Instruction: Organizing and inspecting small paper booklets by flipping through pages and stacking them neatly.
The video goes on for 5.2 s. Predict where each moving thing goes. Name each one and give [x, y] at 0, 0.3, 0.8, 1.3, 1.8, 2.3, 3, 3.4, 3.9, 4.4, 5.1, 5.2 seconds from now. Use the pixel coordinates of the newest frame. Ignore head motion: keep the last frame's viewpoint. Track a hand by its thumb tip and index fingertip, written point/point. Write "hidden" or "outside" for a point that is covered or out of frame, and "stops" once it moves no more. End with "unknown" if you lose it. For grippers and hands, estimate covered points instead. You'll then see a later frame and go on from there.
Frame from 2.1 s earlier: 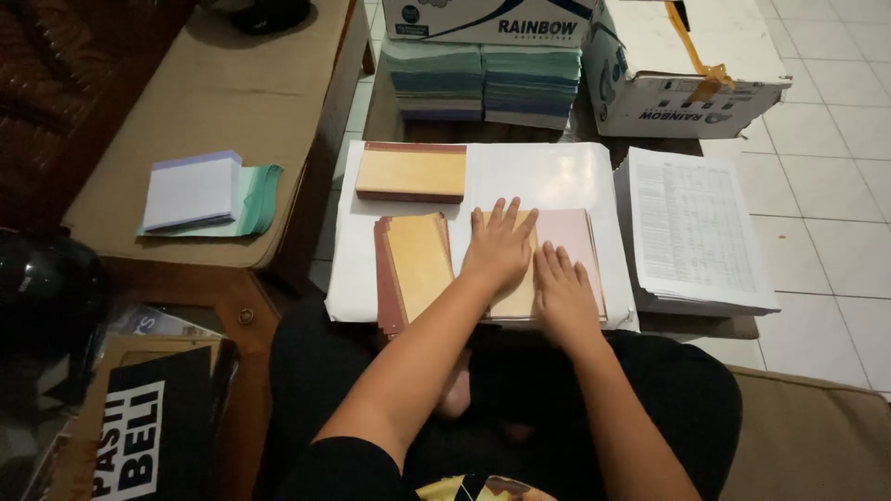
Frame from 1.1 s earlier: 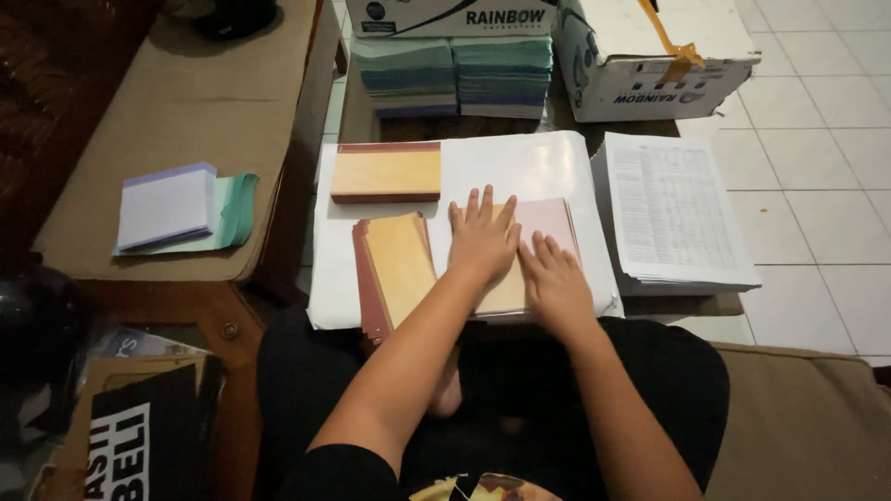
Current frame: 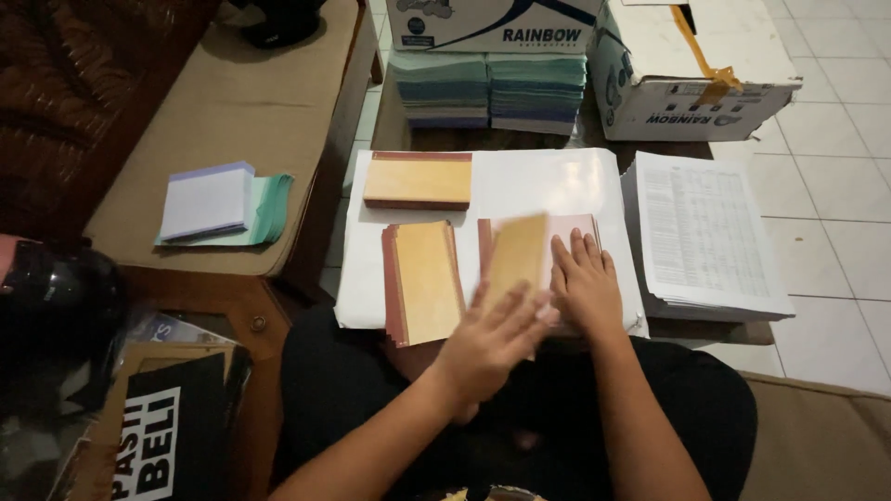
yellow and pink paper sheet with maroon border: [515, 264] [429, 274] [419, 278] stops
yellow and pink paper sheet with maroon border: [557, 257] [557, 257] [557, 257] [557, 257] [557, 257] [557, 266] [556, 268] [563, 266] [555, 264] [521, 263] [508, 270] [508, 268]
left hand: [540, 341]/[558, 313] [473, 336]/[487, 297] outside [532, 351]/[523, 353] [546, 274]/[542, 239] [530, 251]/[527, 217] [545, 259]/[544, 234] [555, 252]/[543, 246] [556, 255]/[541, 249] [507, 259]/[494, 207] [522, 255]/[538, 226] [525, 259]/[536, 227]
right hand: [557, 270]/[555, 241] [555, 268]/[555, 241] [555, 268]/[560, 239] [552, 264]/[557, 239] [553, 267]/[558, 239] [563, 337]/[587, 264] [562, 333]/[582, 264] [613, 258]/[600, 233] [579, 272]/[559, 262] [540, 288]/[531, 256] [557, 317]/[537, 274] [556, 310]/[536, 269]

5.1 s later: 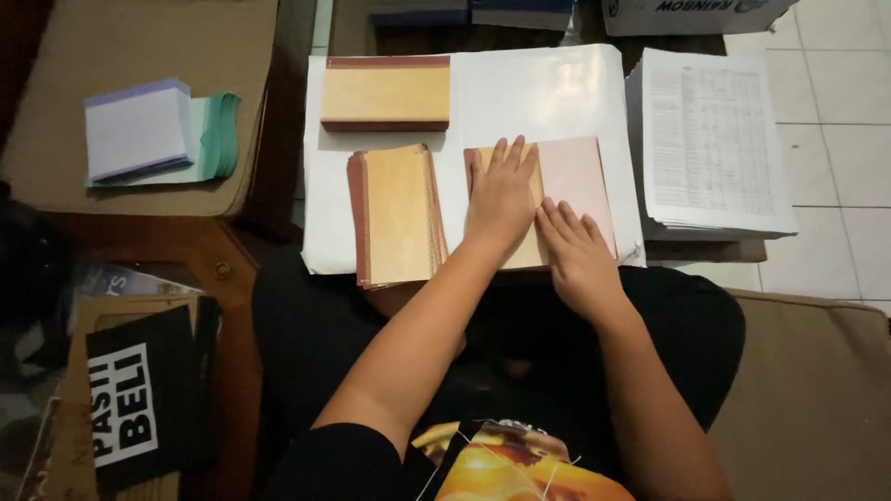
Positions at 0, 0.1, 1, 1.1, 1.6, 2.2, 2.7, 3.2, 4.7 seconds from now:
yellow and pink paper sheet with maroon border: [508, 209] [508, 207] [505, 211] [504, 211] [510, 211] [508, 210] [489, 251] [404, 216] [397, 220]
left hand: [519, 187]/[537, 152] [521, 191]/[534, 153] [523, 189]/[527, 153] [523, 186]/[525, 151] [527, 185]/[538, 150] [546, 207]/[558, 173] [499, 290]/[521, 262] [464, 281]/[445, 238] [529, 213]/[531, 195]
right hand: [556, 254]/[535, 207] [555, 246]/[534, 201] [542, 210]/[529, 167] [541, 196]/[529, 153] [557, 270]/[549, 225] [546, 212]/[544, 172] [551, 207]/[551, 174] [556, 204]/[552, 173] [594, 194]/[602, 175]

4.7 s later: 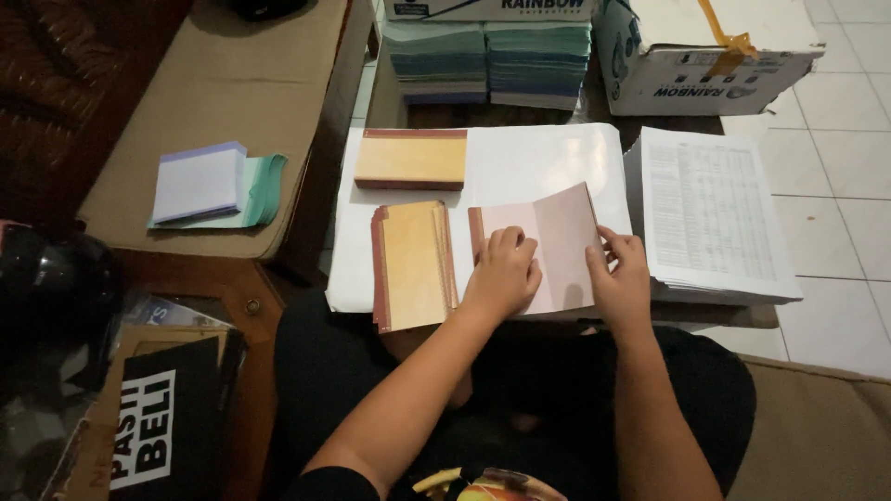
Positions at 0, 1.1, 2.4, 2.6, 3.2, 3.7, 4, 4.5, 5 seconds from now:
yellow and pink paper sheet with maroon border: [543, 256] [543, 252] [508, 263] stops
left hand: [531, 264]/[533, 247] [538, 252]/[526, 255] [530, 243]/[535, 213] [522, 239]/[528, 203] [522, 235]/[522, 202] [522, 236]/[523, 203] [523, 232]/[523, 201] [538, 233]/[532, 204] [557, 214]/[554, 181]
right hand: [589, 248]/[597, 231] [585, 255]/[579, 236] [546, 285]/[532, 254] [551, 294]/[534, 262] [530, 240]/[524, 206] [551, 290]/[540, 249] [535, 236]/[529, 202] [553, 298]/[544, 259] [550, 274]/[554, 239]

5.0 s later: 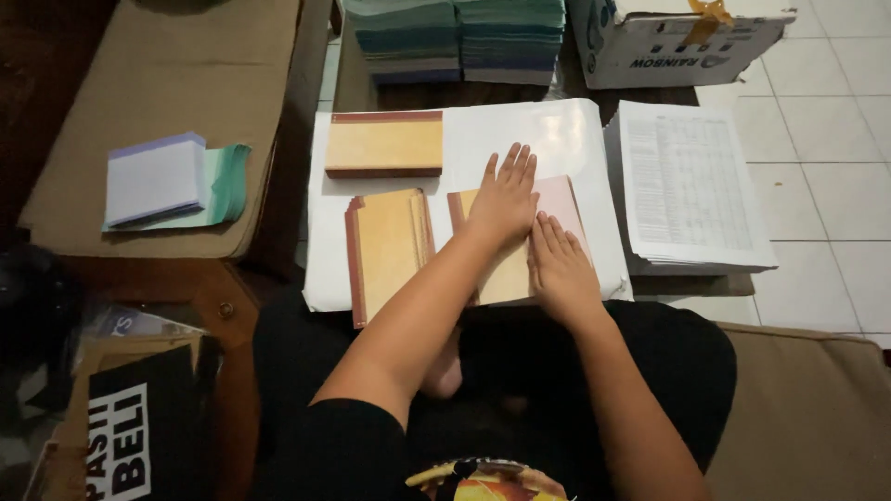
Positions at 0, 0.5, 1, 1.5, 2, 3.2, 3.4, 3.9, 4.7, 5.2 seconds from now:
yellow and pink paper sheet with maroon border: [493, 248] [484, 268] [408, 229] [393, 251] stops
yellow and pink paper sheet with maroon border: hidden [521, 235] [521, 235] [521, 235] [522, 238] [522, 240] [524, 238] [528, 236] [491, 247] [489, 248]
left hand: [537, 196]/[533, 161] [528, 359]/[529, 276] [428, 276]/[446, 238] [517, 273]/[526, 236] [536, 261]/[522, 216] [536, 273]/[524, 225] [535, 271]/[524, 225] [535, 270]/[522, 225] [514, 249]/[513, 216] [508, 220]/[512, 188]
right hand: [531, 258]/[534, 221] [543, 261]/[547, 216] [545, 259]/[545, 216] [544, 261]/[542, 224] [566, 258]/[590, 232] [568, 256]/[582, 223] [581, 259]/[579, 223] [580, 257]/[569, 226] [534, 273]/[516, 241] [537, 292]/[518, 256]

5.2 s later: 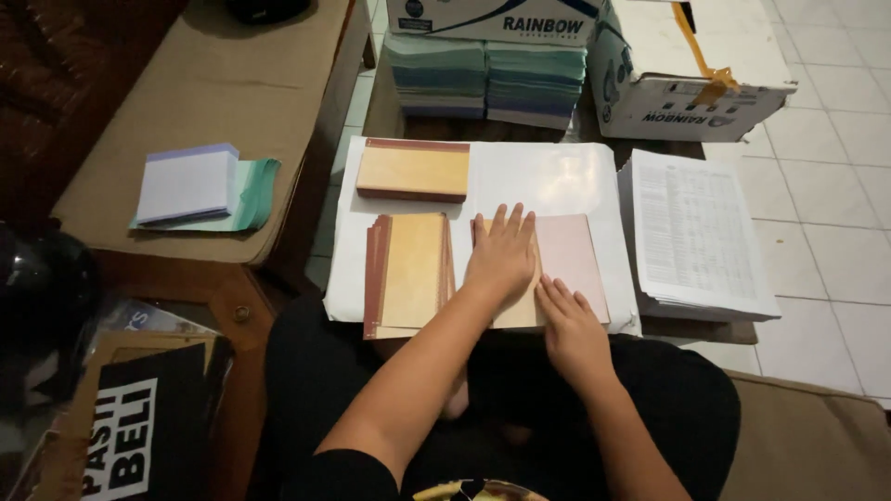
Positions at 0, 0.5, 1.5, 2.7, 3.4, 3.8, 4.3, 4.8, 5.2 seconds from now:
yellow and pink paper sheet with maroon border: [507, 273] [512, 275] [509, 275] [502, 266] [413, 267] [401, 259] stops
left hand: [526, 248]/[531, 218] [525, 249]/[525, 217] [531, 251]/[541, 225] [503, 311]/[525, 289] [400, 294]/[383, 265] outside/[371, 492] [465, 490]/[432, 496] [487, 311]/[488, 300] [341, 274]/[315, 259]
right hand: [550, 319]/[534, 283] [541, 279]/[538, 247] [550, 307]/[543, 270] [561, 282]/[549, 266] [480, 281]/[476, 269] [515, 327]/[495, 320] [566, 434]/[547, 422] [591, 283]/[611, 267] [599, 283]/[613, 275]

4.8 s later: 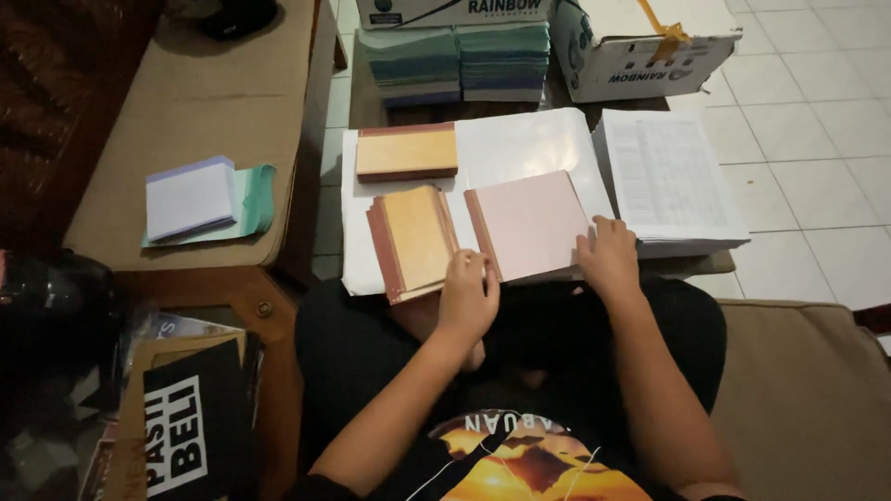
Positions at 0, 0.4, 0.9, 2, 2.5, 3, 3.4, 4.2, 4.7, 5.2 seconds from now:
left hand: [490, 273]/[489, 263] [348, 262]/[322, 250] [345, 266]/[340, 260] [419, 368]/[433, 361] [427, 374]/[433, 374] [412, 352]/[420, 335] [416, 331]/[406, 303] [398, 260]/[381, 241] [408, 296]/[408, 252] [419, 290]/[410, 252]
right hand: [580, 236]/[596, 220] [587, 236]/[599, 228] [585, 242]/[598, 233] [593, 247]/[601, 234] [592, 246]/[600, 233] [586, 244]/[598, 236] [588, 239]/[600, 230] [437, 256]/[446, 231] [433, 259]/[438, 234] [435, 258]/[462, 226]

